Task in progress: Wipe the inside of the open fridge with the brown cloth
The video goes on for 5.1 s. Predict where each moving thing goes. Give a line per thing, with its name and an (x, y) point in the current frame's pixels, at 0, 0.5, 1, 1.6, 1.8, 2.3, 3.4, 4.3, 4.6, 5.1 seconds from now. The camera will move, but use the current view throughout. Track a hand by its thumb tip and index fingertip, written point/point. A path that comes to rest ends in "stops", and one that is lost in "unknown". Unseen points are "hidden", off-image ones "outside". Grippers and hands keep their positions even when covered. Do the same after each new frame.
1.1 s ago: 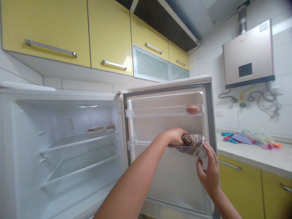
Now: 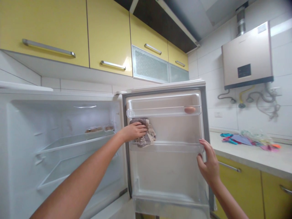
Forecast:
brown patterned cloth: (145, 134) (165, 133) (189, 132) (156, 134) (140, 134) (141, 140) (118, 131) (182, 112) (196, 111) (146, 112)
left hand: (142, 135)/(148, 137) (162, 133)/(164, 131) (194, 132)/(191, 131) (156, 135)/(158, 134) (141, 135)/(140, 136) (145, 140)/(144, 138) (110, 128)/(109, 127) (179, 126)/(189, 120) (193, 126)/(200, 123) (143, 121)/(147, 114)
right hand: (200, 153)/(200, 142) (198, 155)/(201, 144) (198, 156)/(201, 144) (199, 154)/(200, 143) (198, 154)/(201, 143) (197, 157)/(201, 145) (205, 144)/(207, 129) (204, 119)/(202, 109) unknown

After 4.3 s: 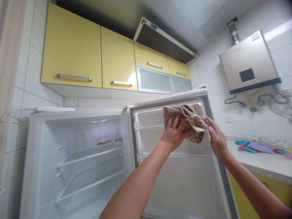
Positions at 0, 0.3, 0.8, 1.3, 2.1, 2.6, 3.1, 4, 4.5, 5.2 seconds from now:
brown patterned cloth: (186, 122) (200, 120) (153, 123) (140, 131) (193, 125) (167, 126) (162, 122) (154, 114) (157, 121) (159, 122)
left hand: (185, 135)/(193, 129) (198, 134)/(206, 131) (150, 131)/(154, 124) (145, 128)/(143, 128) (193, 122)/(194, 122) (167, 123)/(170, 123) unknown

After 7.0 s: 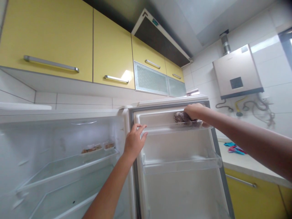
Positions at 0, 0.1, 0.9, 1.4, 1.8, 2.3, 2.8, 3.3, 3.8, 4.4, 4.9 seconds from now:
brown patterned cloth: (185, 119) (185, 120) (155, 126) (154, 120) (152, 124) (180, 121) (179, 121) (179, 122) (155, 125) (160, 126) (214, 127)
right hand: (193, 119)/(188, 116) (191, 119)/(187, 117) (153, 127)/(152, 124) (158, 119)/(153, 116) (152, 124)/(149, 119) (182, 121)/(178, 117) unknown

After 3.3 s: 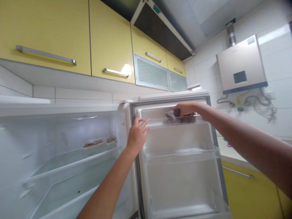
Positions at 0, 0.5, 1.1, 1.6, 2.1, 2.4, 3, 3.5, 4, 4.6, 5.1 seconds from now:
brown patterned cloth: (180, 116) (156, 120) (161, 120) (216, 121) (200, 130) (172, 133) (155, 144) (159, 190) outside outside outside
left hand: (147, 127)/(149, 119) (147, 127)/(145, 116) (147, 127)/(147, 121) (147, 127)/(147, 121) (147, 127)/(147, 121) (146, 126)/(148, 120) (144, 129)/(147, 119) (140, 170)/(142, 163) outside outside unknown
right hand: (181, 118)/(176, 116) (152, 123)/(149, 118) (166, 122)/(156, 116) (210, 131)/(210, 119) (200, 128)/(201, 124) (173, 132)/(174, 129) (160, 144)/(158, 138) (169, 187)/(161, 181) outside outside outside

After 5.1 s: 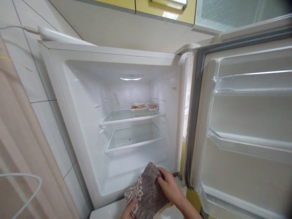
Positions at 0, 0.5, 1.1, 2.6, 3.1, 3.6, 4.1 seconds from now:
brown patterned cloth: (147, 192) (141, 174) (140, 174) (158, 167) (130, 177) (124, 176) (157, 166)
right hand: (157, 179)/(151, 171) (153, 156)/(152, 151) (148, 169)/(146, 161) (156, 166)/(156, 160) (115, 188)/(119, 174) (114, 184)/(115, 172) (150, 169)/(151, 160)

